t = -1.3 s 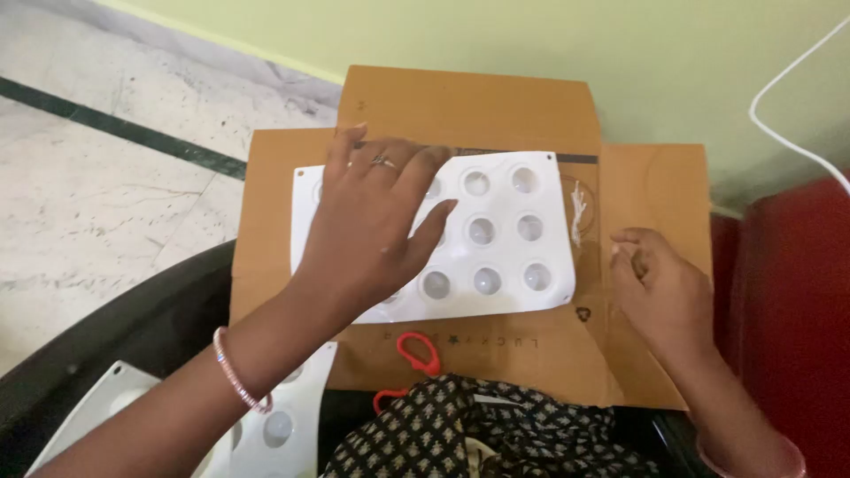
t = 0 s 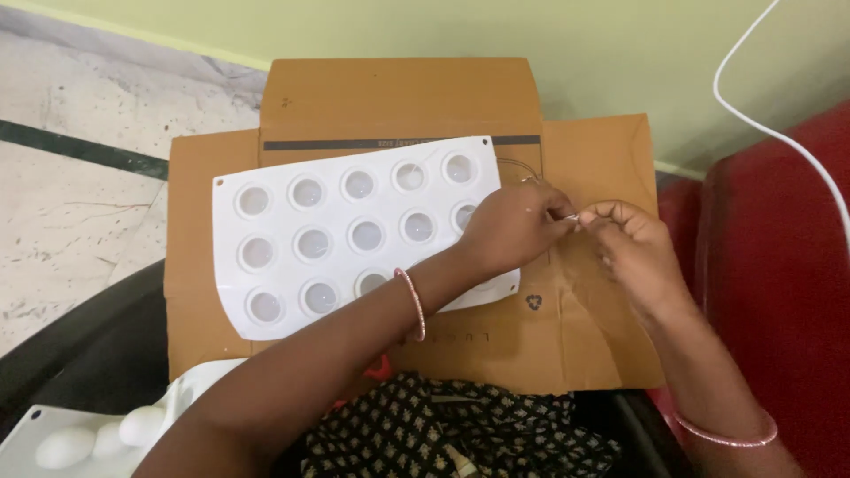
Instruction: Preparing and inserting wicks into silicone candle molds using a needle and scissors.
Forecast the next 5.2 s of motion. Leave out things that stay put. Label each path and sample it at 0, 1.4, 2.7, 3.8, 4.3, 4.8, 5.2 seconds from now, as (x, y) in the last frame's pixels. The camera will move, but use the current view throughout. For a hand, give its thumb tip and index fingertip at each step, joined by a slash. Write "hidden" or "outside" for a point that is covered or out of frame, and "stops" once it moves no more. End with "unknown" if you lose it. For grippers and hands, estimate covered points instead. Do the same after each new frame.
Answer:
long metal needle: hidden (528, 273) (533, 301) (494, 333) (496, 342) (517, 289) (534, 246)
short white wick: (574, 218) hidden (556, 254) (538, 296) (547, 254) (557, 245) (554, 233)
left hand: (573, 227)/(566, 220) (504, 267)/(515, 276) (533, 277)/(534, 285) (529, 267)/(533, 250) (519, 254)/(509, 270) (534, 302)/(523, 301) (511, 261)/(508, 259)
right hand: (589, 219)/(583, 225) (594, 212)/(523, 228) (589, 231)/(574, 232) (560, 247)/(541, 215) (555, 246)/(548, 240) (569, 237)/(562, 237) (570, 235)/(563, 234)

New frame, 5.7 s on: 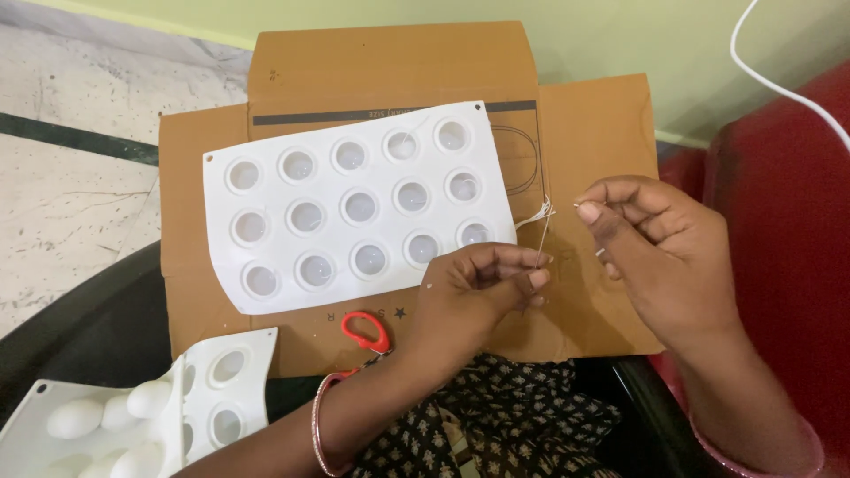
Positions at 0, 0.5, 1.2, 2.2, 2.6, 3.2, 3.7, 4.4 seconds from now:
long metal needle: (543, 239) (547, 252) (545, 252) (545, 252) (547, 249) (547, 257) (552, 254) (533, 275)
short white wick: (587, 226) (560, 220) (557, 218) (555, 219) (554, 215) (554, 217) (578, 222) (573, 232)
left hand: (538, 278)/(544, 266) (544, 282)/(549, 269) (541, 278)/(545, 274) (542, 281)/(545, 276) (543, 280)/(544, 275) (546, 277)/(553, 271) (545, 278)/(547, 262) (550, 238)/(553, 213)
right hand: (589, 209)/(584, 204) (573, 226)/(565, 220) (574, 226)/(568, 217) (568, 228)/(560, 222) (570, 227)/(562, 218) (568, 231)/(561, 211) (564, 235)/(555, 224) (571, 245)/(554, 237)

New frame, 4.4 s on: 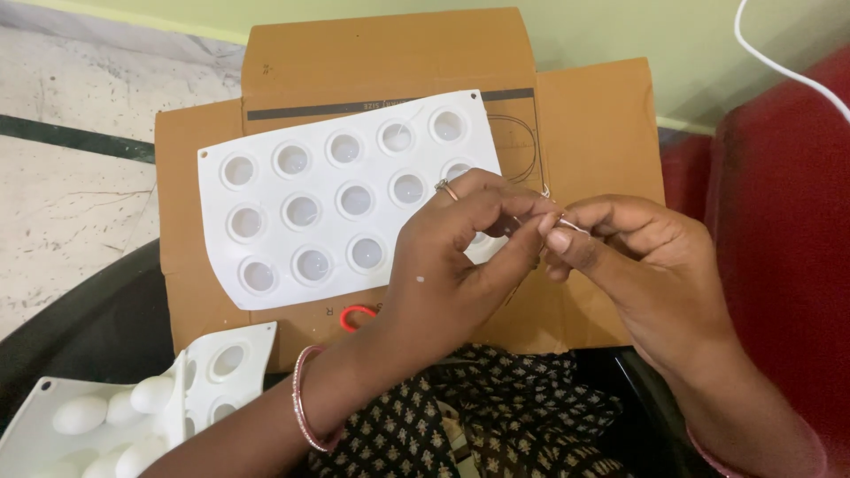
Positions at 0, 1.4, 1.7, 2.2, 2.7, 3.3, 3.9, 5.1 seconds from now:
long metal needle: (529, 268) (533, 292) (527, 290) (572, 307) (585, 298) (537, 247) (525, 253) (532, 241)
short white wick: (568, 224) (561, 222) (561, 225) (570, 236) (586, 219) (552, 201) (545, 175) (548, 193)
left hand: (544, 230)/(546, 205) (523, 210)/(532, 188) (542, 230)/(553, 227) (541, 244)/(548, 244) (553, 256)/(552, 203) (533, 272)/(526, 289) (527, 260)/(527, 277) (530, 306)/(517, 289)
right hand: (566, 238)/(550, 230) (571, 239)/(553, 234) (574, 241)/(559, 237) (581, 239)/(561, 247) (594, 227)/(586, 239) (564, 214)/(548, 215) (561, 202)/(529, 185) (557, 208)/(550, 203)

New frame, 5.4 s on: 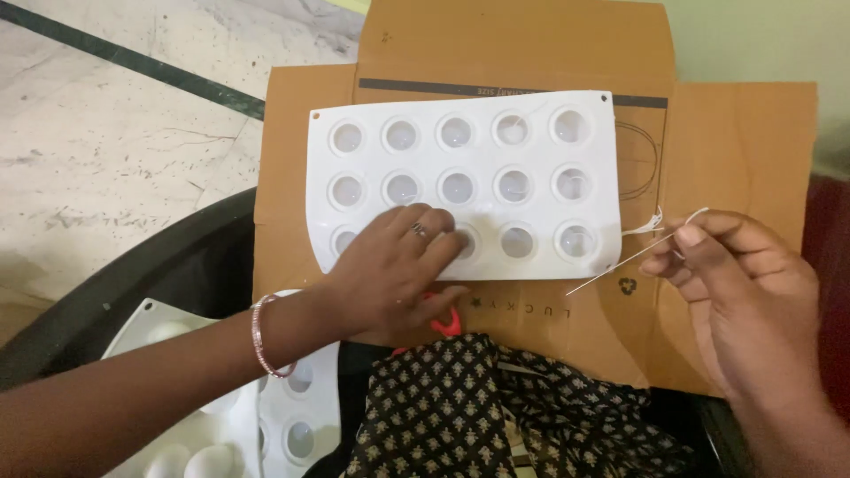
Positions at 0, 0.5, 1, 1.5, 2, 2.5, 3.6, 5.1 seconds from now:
white silicone mold with 15 round cavities: (458, 187) (500, 171) (483, 150) (482, 150) (480, 152) (478, 148) (488, 169) (483, 208)
long metal needle: (618, 266) (707, 290) (561, 219) (494, 225) (487, 221) (486, 211) hidden hidden
short white wick: (693, 216) (791, 327) (638, 273) (522, 298) (503, 306) (500, 285) (481, 281) (481, 281)
left hand: (459, 292)/(461, 241) (464, 208)/(461, 207) (430, 148)/(454, 170) (431, 144)/(459, 165) (432, 147)/(458, 171) (434, 145)/(462, 152) (449, 266)/(489, 209) (481, 225)/(492, 213)
right hand: (692, 232)/(681, 229) (719, 301)/(701, 269) (626, 248)/(650, 230) (526, 275)/(532, 248) (514, 278)/(520, 253) (510, 262)/(513, 238) (535, 300)/(555, 269) (523, 169)/(514, 180)

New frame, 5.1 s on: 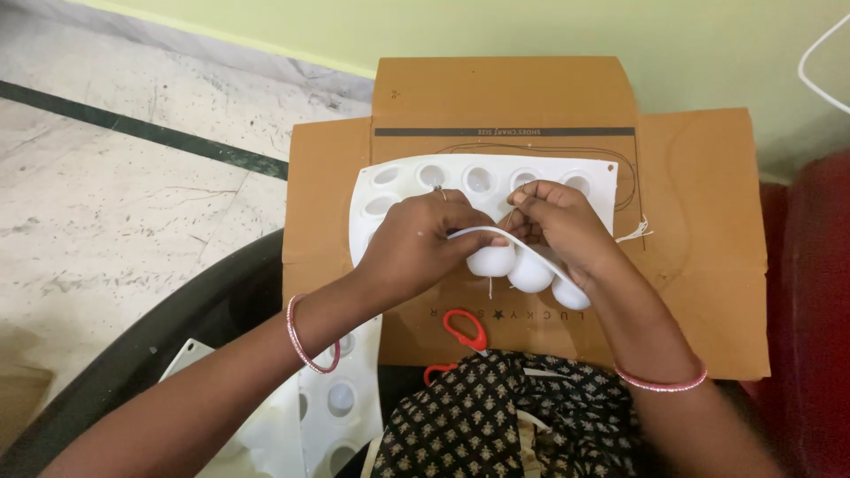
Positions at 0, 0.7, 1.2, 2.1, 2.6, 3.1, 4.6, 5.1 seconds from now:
white silicone mold with 15 round cavities: (489, 226) (492, 221) (471, 242) (474, 238) (464, 223) (463, 216) (462, 233) (461, 228)
long metal needle: hidden (621, 194) (503, 295) (500, 262) (513, 219) (524, 180) (604, 225) (603, 214)
left hand: (490, 237)/(497, 228) (494, 229)/(492, 221) (451, 321)/(466, 299) (467, 318)/(457, 291) (350, 200)/(344, 186) (360, 209)/(355, 193) (370, 216)/(363, 202) (372, 214)/(366, 203)
right hand: (517, 197)/(510, 207) (651, 160)/(664, 134) (495, 276)/(486, 272) (488, 285)/(495, 278) (533, 211)/(527, 197) (517, 184)/(515, 173) (594, 187)/(589, 183) (597, 184)/(590, 178)

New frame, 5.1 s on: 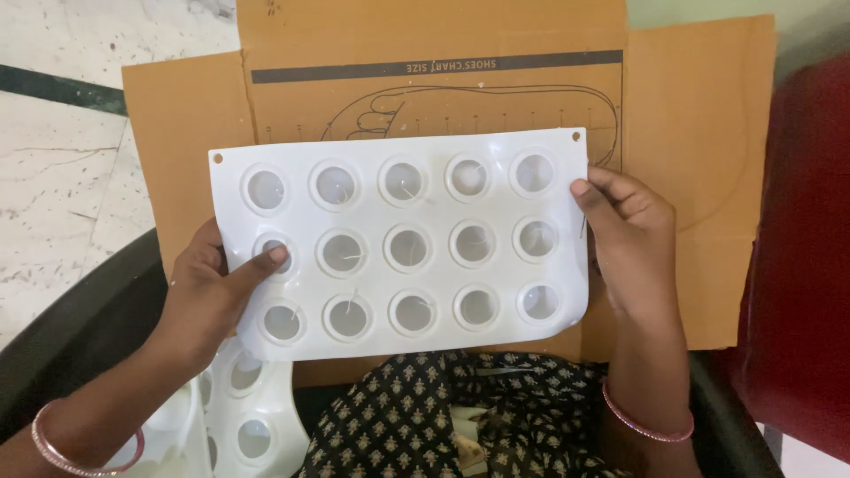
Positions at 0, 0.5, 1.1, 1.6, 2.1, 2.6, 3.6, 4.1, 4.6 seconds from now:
white silicone mold with 15 round cavities: (405, 247) (405, 250) (404, 210) outside (355, 71) (350, 107) stops
long metal needle: (584, 223) (577, 231) hidden hidden (629, 183) (639, 174) (407, 305) (300, 365) (331, 346)
white silicone mold with egg-shaped domes: (166, 436) (166, 436) (166, 436) (166, 436) (166, 436) (166, 436) outside outside hidden
left hand: (280, 250)/(271, 224) (270, 249)/(269, 226) (195, 229)/(152, 156) unknown
right hand: (578, 184)/(568, 171) (567, 193)/(560, 177) (597, 213)/(596, 186) (571, 212)/(566, 186) (594, 205)/(597, 178) (607, 210)/(600, 185) (259, 441)/(296, 423) (278, 443)/(298, 411) (301, 395)/(308, 347)

